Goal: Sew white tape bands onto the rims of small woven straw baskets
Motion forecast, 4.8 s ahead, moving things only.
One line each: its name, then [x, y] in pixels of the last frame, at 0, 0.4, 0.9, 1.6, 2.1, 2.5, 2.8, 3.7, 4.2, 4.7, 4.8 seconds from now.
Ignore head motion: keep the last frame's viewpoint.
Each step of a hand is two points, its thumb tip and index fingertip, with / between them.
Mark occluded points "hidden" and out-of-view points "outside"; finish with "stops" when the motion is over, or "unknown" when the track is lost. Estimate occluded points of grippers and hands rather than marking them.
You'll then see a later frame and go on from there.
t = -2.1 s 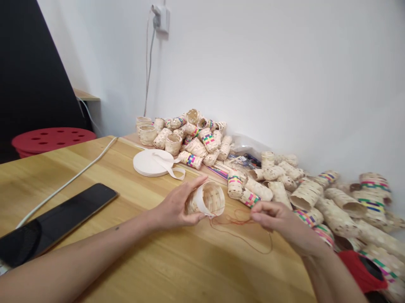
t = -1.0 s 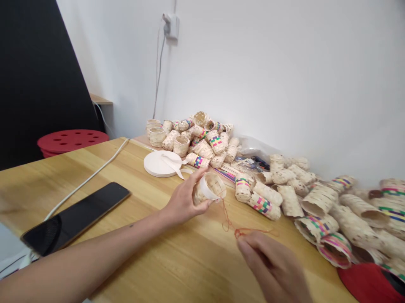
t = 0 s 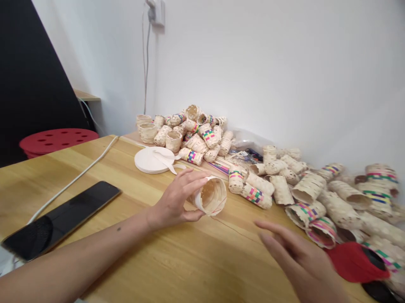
small woven straw basket with white tape rim: [209, 195] [215, 211] [215, 207] [211, 203] [206, 221] [209, 225] [209, 224] [199, 192] [192, 183] [195, 173] [201, 182]
needle with red thread: [252, 235] [226, 216] [227, 217] [233, 214] [234, 223] [228, 219] [227, 218] [235, 219] [238, 222] [239, 226] [240, 226]
left hand: [204, 209]/[210, 182] [206, 219]/[223, 209] [207, 214]/[221, 194] [205, 218]/[212, 180] [209, 205]/[212, 184] [213, 208]/[213, 188] [212, 207]/[210, 185] [205, 190]/[196, 167] [197, 183]/[190, 162] [197, 186]/[193, 157] [201, 195]/[202, 167]
right hand: [262, 236]/[257, 222] [224, 214]/[229, 228] [228, 215]/[231, 229] [235, 218]/[231, 202] [237, 215]/[234, 203] [232, 218]/[231, 216] [232, 218]/[229, 220] [234, 226]/[234, 237] unknown

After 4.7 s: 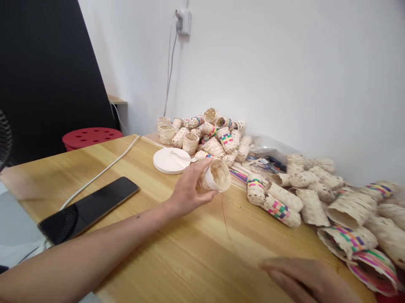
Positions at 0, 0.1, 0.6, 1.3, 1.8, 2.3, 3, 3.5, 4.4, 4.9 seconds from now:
small woven straw basket with white tape rim: [215, 177] [223, 188] [237, 212] [228, 215] [230, 232] [228, 237] [229, 218] [232, 217] [234, 215] [236, 209]
needle with red thread: [265, 244] [265, 244] [247, 242] [257, 230] [268, 229] [269, 231] [257, 228] [246, 223] [244, 226] [244, 233]
left hand: [215, 191]/[213, 160] [220, 202]/[225, 171] [232, 228]/[241, 202] [235, 226]/[229, 186] [234, 225]/[247, 209] [240, 238]/[235, 238] [231, 214]/[232, 215] [231, 216]/[235, 218] [235, 221]/[236, 226] [237, 233]/[239, 236]

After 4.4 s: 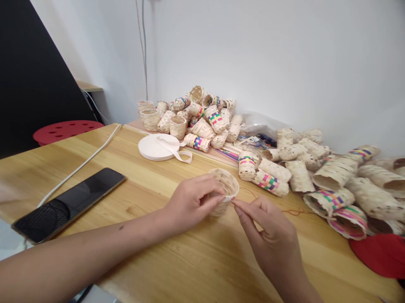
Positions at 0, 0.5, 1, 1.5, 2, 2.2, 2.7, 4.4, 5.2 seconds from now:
small woven straw basket with white tape rim: [223, 191] [224, 185] [222, 179] [224, 181] [226, 184] [227, 187] [228, 198] [243, 165] [314, 161]
needle with red thread: [233, 200] [233, 207] [232, 207] [230, 206] [234, 209] [232, 208] [242, 200] [217, 194] hidden
left hand: [223, 197]/[225, 201] [226, 207]/[228, 210] [222, 200]/[228, 198] [225, 202]/[225, 205] [228, 213]/[228, 211] [231, 221]/[229, 218] [227, 214]/[225, 219] [212, 178]/[210, 183] unknown
right hand: [240, 209]/[230, 204] [235, 208]/[229, 217] [232, 208]/[238, 209] [232, 208]/[241, 213] [242, 205]/[234, 202] [234, 209]/[228, 214] [264, 166]/[261, 177] [258, 154]/[265, 163] [337, 150]/[344, 161]

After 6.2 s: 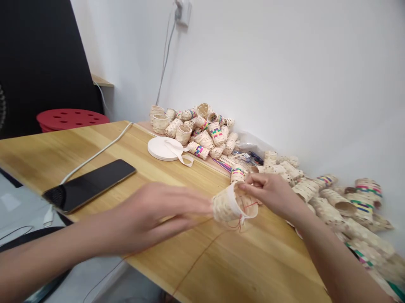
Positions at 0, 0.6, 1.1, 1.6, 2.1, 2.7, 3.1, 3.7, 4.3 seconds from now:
small woven straw basket with white tape rim: [234, 205] [216, 209] [218, 212] [222, 212] [222, 210] [223, 211] [221, 211] [220, 211] [219, 217]
needle with red thread: hidden [227, 224] [228, 219] [243, 215] [250, 211] [241, 221] [264, 200] [255, 206] [242, 214]
right hand: [240, 183]/[248, 195] [233, 203]/[228, 200] [230, 216]/[235, 228] [244, 200]/[249, 212] [253, 199]/[259, 214] [242, 215]/[244, 223] [277, 193]/[285, 206] unknown

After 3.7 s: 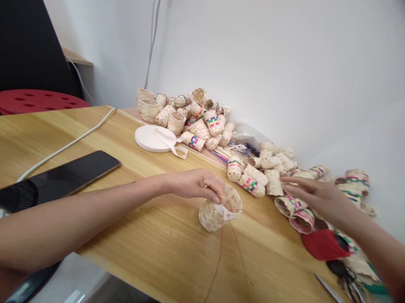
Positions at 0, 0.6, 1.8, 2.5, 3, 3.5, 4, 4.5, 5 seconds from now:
small woven straw basket with white tape rim: [220, 210] [218, 216] [218, 207] [216, 178] [214, 168] [217, 180] [219, 185] [218, 205] [214, 208]
needle with red thread: [256, 201] [243, 212] [236, 204] [221, 212] [230, 202] [238, 194] [244, 186] [278, 169] [263, 179]
left hand: [226, 205]/[225, 212] [228, 207]/[229, 214] [223, 191]/[223, 194] [215, 170]/[217, 173] [210, 162]/[213, 166] [216, 172]/[217, 177] [221, 180]/[222, 183] [224, 199]/[223, 204] [222, 198]/[223, 205]

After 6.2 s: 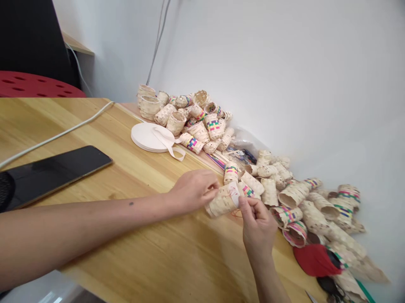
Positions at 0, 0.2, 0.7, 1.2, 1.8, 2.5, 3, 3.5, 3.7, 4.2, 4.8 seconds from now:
small woven straw basket with white tape rim: [224, 199] [224, 200] [217, 203] [217, 213] [213, 220] [208, 223] [215, 213] [212, 201] [226, 194] [228, 201] [226, 206]
needle with red thread: [223, 189] [217, 174] [218, 179] [232, 210] [251, 207] [262, 212] [260, 213] [256, 212] [253, 212] [233, 218] [224, 223]
left hand: [216, 189]/[214, 191] [209, 173]/[207, 176] [212, 176]/[222, 171] [221, 206]/[220, 210] [223, 214]/[225, 222] [222, 217]/[221, 226] [220, 205]/[220, 212] [216, 197]/[218, 199] [222, 206]/[218, 210] [224, 214]/[215, 217] [219, 215]/[210, 222]
right hand: [241, 198]/[238, 204] [242, 198]/[239, 204] [234, 206]/[231, 211] [236, 209]/[232, 211] [259, 197]/[258, 202] [279, 201]/[279, 207] [269, 201]/[269, 205] unknown

